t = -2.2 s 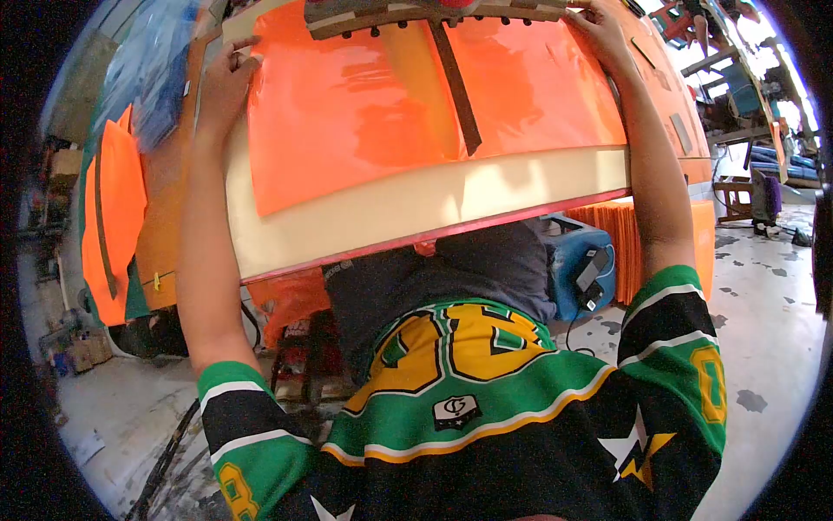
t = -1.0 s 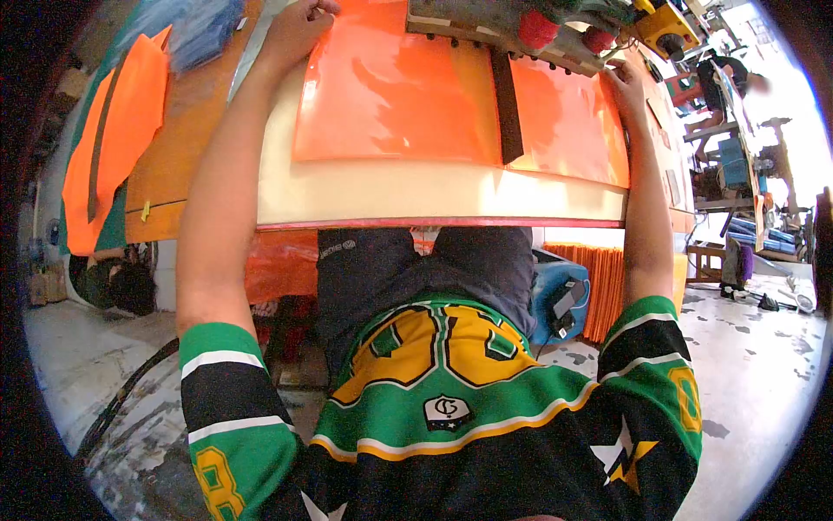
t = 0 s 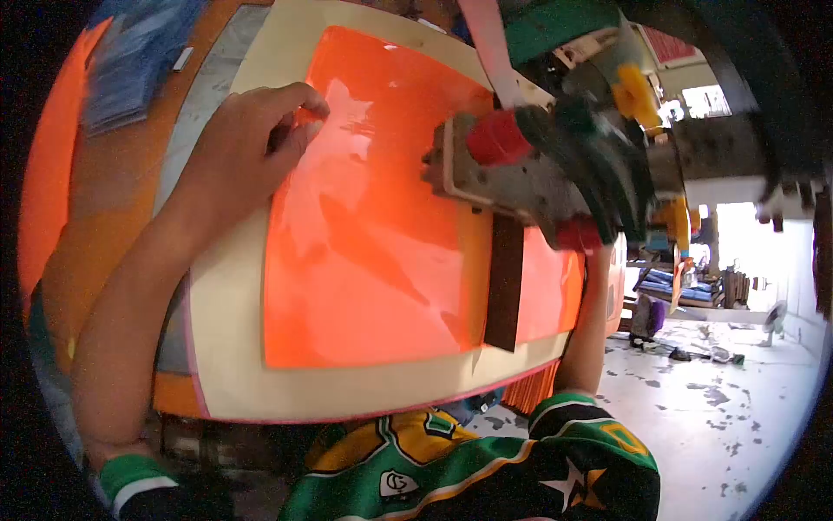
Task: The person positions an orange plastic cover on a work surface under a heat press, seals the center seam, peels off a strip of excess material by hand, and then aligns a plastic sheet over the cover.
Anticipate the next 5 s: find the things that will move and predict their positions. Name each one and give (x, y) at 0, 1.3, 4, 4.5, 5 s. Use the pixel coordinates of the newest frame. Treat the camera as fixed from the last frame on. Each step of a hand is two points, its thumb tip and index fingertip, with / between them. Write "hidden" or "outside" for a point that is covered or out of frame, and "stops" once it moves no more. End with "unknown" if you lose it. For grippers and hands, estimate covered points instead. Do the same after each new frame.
orange plastic cover: (456, 221) (427, 211) (456, 217) (452, 204) (460, 203)
left hand: (308, 128)/(312, 116) (286, 140)/(301, 118) (324, 106)/(328, 87) (310, 99)/(318, 86) (308, 101)/(318, 87)
right hand: (584, 206)/(587, 196) (596, 230)/(598, 223) (583, 193)/(580, 188) (577, 185)/(576, 178) (577, 185)/(579, 180)

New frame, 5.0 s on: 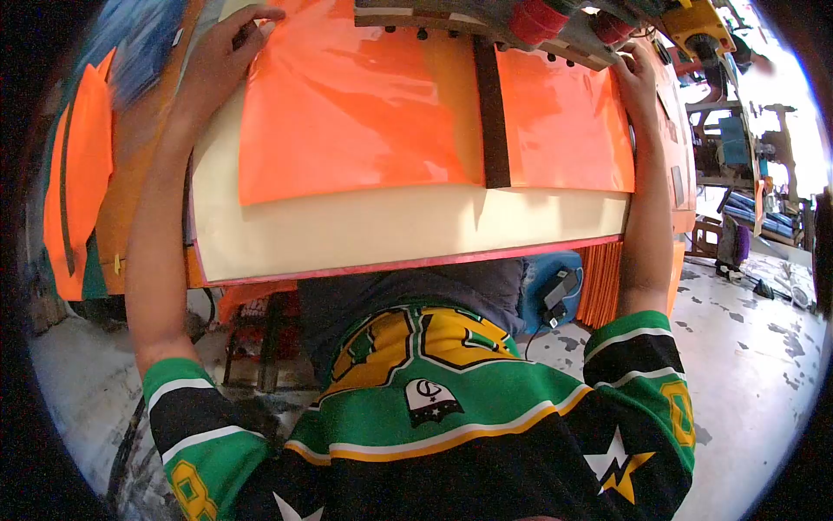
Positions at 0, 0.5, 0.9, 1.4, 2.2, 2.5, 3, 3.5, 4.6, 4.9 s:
left hand: (268, 26)/(279, 15) (257, 31)/(273, 14) (266, 21)/(271, 9) (269, 26)/(277, 16) (272, 160)/(277, 140) (264, 156)/(266, 134) (269, 152)/(273, 131) (273, 148)/(276, 129) stops
right hand: (607, 51)/(609, 47) (610, 51)/(611, 46) (616, 54)/(614, 46) (616, 56)/(614, 44) (623, 161)/(635, 140) (621, 158)/(620, 140) stops

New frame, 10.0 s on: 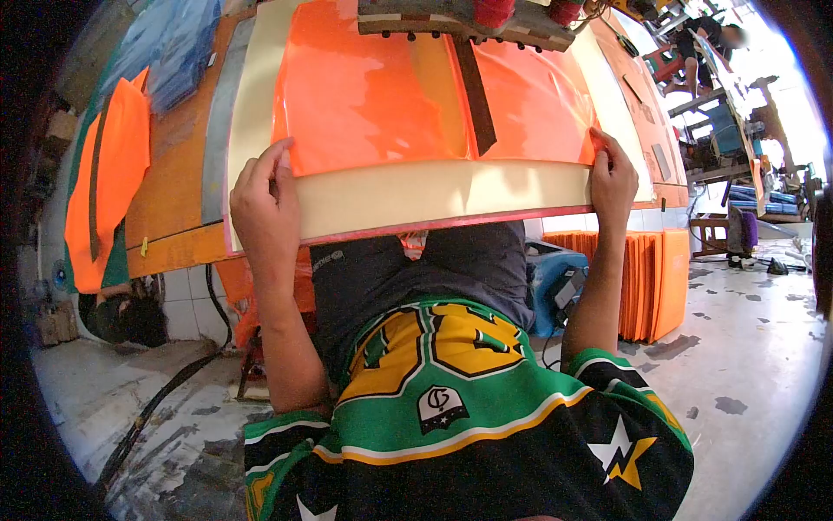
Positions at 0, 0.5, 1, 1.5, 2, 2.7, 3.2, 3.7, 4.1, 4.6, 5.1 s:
orange plastic cover: (448, 76) (450, 72) (455, 72) (450, 75) (446, 113) (404, 165) (404, 163) (404, 164) (405, 164) (406, 161) (407, 157)
left hand: (285, 155)/(286, 143) (285, 156)/(286, 142) (283, 155)/(282, 138) (280, 147)/(260, 122) (244, 201)/(231, 172) (192, 297)/(191, 274) (406, 224)/(395, 178) (398, 223)/(392, 180) (400, 224)/(393, 178) (409, 245)/(401, 196) (414, 281)/(422, 245)
right hand: (604, 148)/(595, 133) (615, 140)/(608, 123) (637, 135)/(633, 114) (633, 146)/(630, 132) (618, 191)/(611, 173) (597, 232)/(588, 219) (468, 246)/(450, 222) (453, 225)/(420, 189) (452, 226)/(421, 185) (457, 231)/(432, 192) (451, 280)/(437, 229)

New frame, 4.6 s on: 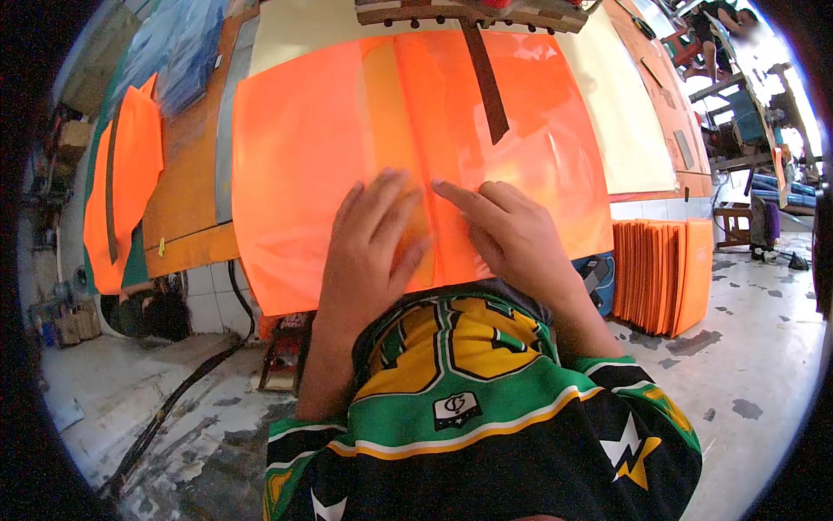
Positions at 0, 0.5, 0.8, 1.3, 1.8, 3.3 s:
orange plastic cover: (416, 154) (417, 149) (416, 128) (416, 119) (412, 121) (428, 135)
left hand: (423, 240)/(413, 190) (429, 276)/(437, 240) (417, 237)/(417, 215) (396, 198)/(381, 198) (404, 184)/(377, 185) (437, 223)/(435, 178)
right hand: (472, 224)/(445, 185) (465, 276)/(448, 225) (465, 245)/(455, 211) (477, 198)/(481, 184) (485, 182)/(491, 167) (658, 132)/(657, 113)

